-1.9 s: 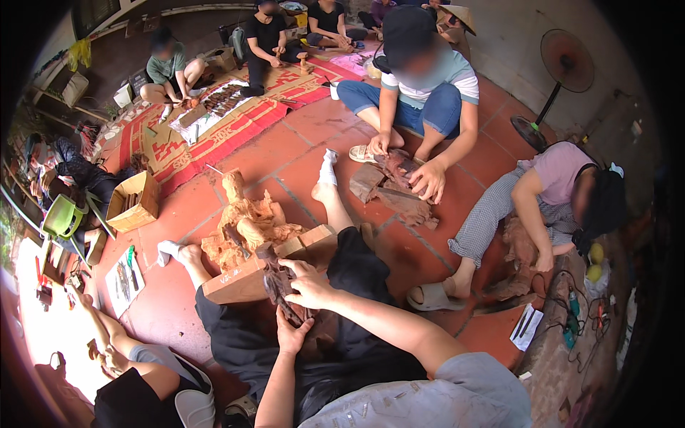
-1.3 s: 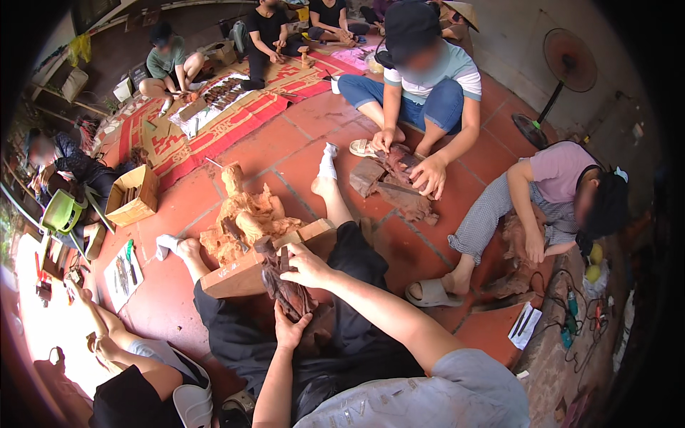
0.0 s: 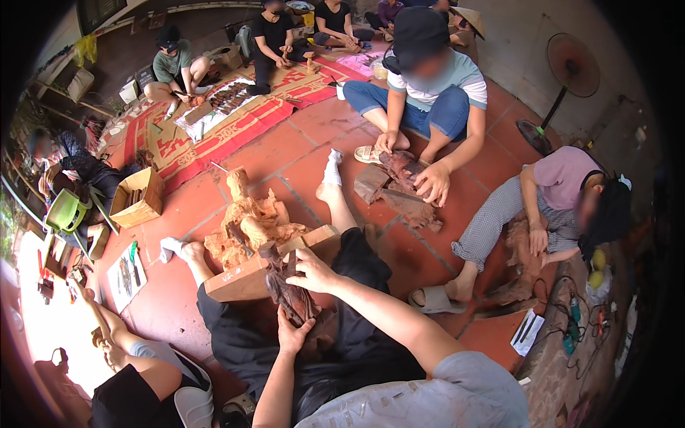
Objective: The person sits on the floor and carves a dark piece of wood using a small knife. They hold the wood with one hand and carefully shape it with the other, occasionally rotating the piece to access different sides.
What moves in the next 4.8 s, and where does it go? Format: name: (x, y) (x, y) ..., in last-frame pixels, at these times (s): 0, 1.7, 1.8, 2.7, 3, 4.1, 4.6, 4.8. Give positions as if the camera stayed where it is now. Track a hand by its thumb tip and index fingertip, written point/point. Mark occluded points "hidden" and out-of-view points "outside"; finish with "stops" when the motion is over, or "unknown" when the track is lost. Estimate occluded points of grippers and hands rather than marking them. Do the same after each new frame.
small flat carving knife: (292, 263) (296, 275) (294, 274) (294, 268) (297, 279) (295, 268) (299, 265) (300, 280)
right hand: (289, 282)/(294, 276) (291, 295)/(295, 285) (291, 296)/(294, 285) (291, 289)/(292, 278) (292, 296)/(291, 282) (292, 288)/(292, 278) (292, 285)/(296, 277) (296, 295)/(298, 285)

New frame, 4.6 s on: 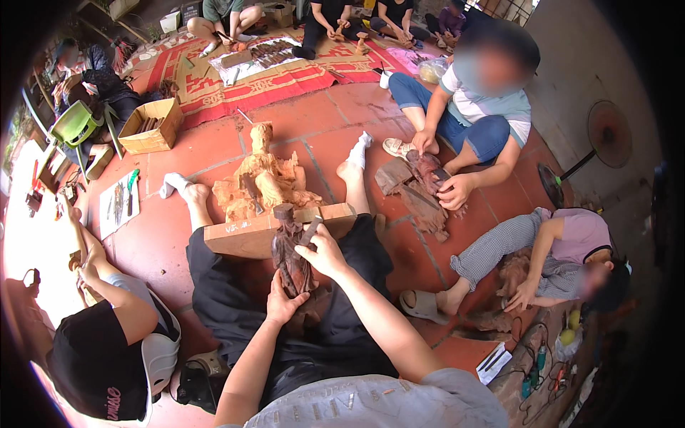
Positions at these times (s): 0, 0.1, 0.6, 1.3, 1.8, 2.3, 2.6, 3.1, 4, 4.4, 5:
small flat carving knife: (308, 233) (305, 249) (301, 243) (311, 240) (311, 240) (306, 247) (311, 229) (305, 239) (310, 244) (309, 247) (321, 238)

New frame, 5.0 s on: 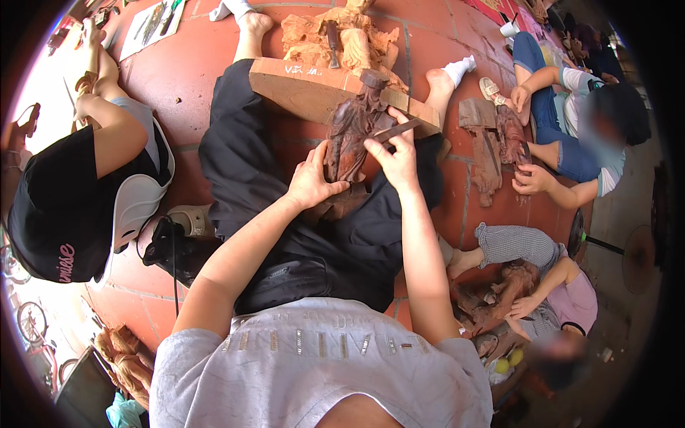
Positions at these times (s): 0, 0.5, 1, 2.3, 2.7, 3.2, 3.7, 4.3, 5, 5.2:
dark wooden figurine: (352, 139) (350, 138) (349, 138) (348, 136) (344, 136) (342, 127) (328, 135) (322, 133) (354, 144) (348, 142)
small flat carving knife: (393, 132) (378, 135) (399, 120) (388, 113) (393, 112) (387, 119) (362, 115) (351, 126) (379, 139) (379, 126)
left hand: (346, 188)/(324, 141) (345, 187)/(323, 141) (344, 186)/(323, 140) (343, 184)/(322, 137) (342, 180)/(323, 134) (338, 172)/(319, 129) (331, 180)/(313, 137) (329, 185)/(313, 143) (223, 1)/outside (307, 34)/(319, 13)
right hand: (365, 145)/(373, 137) (358, 147)/(368, 141) (366, 133)/(375, 128) (364, 126)/(375, 124) (373, 127)/(382, 124) (368, 124)/(377, 123) (344, 133)/(351, 125) (342, 144)/(347, 135) (358, 149)/(363, 141) (361, 143)/(368, 136)

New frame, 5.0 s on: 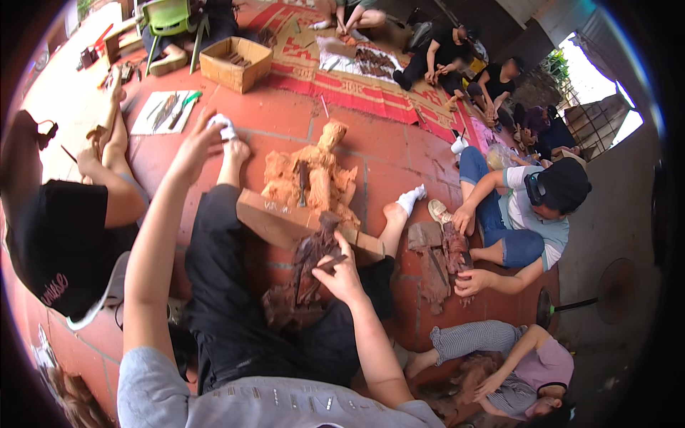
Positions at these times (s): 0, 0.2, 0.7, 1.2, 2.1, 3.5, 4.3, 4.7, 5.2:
dark wooden figurine: (311, 267) (306, 266) (297, 267) (299, 271) (302, 261) (307, 263) (302, 265) (300, 259) (301, 258)
small flat carving knife: (332, 263) (332, 253) (317, 250) (319, 251) (326, 253) (336, 242) (317, 251) (319, 252) (324, 244)
left hand: (222, 136)/(223, 121) (278, 185)/(288, 164) (275, 273)/(285, 251) (364, 232)/(378, 194) (299, 296)/(281, 260) (282, 284)/(274, 255) (277, 255)/(272, 237) (295, 302)/(278, 261) (296, 299)/(279, 260)
right hand: (314, 271)/(318, 266) (317, 267)/(322, 261) (307, 265)/(311, 255) (309, 265)/(313, 254) (312, 266)/(318, 259) (318, 249)/(322, 239) (307, 263)/(311, 255) (308, 267)/(321, 263) (311, 261)/(318, 251)

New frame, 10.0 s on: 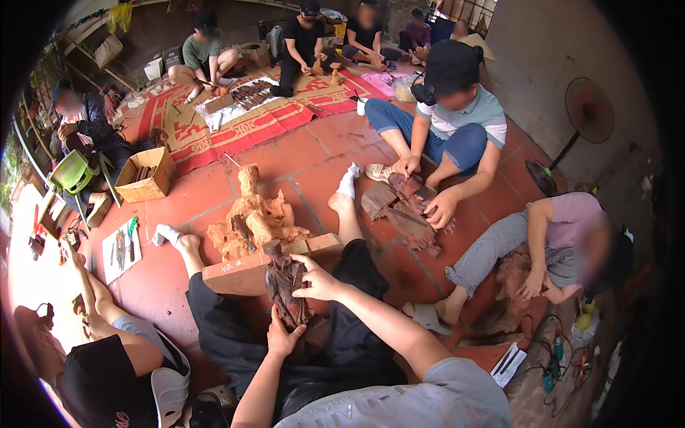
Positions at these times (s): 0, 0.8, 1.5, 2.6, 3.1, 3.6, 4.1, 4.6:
small flat carving knife: (299, 277) (298, 193) (301, 277) (299, 271) (300, 278) (299, 278) (296, 285) (297, 271)
right hand: (296, 295)/(296, 285) (295, 182)/(298, 185) (294, 291)/(300, 286) (293, 285)/(297, 279) (293, 294)/(296, 287) (291, 294)/(295, 286) (291, 298)/(294, 290) (291, 288)/(294, 280)

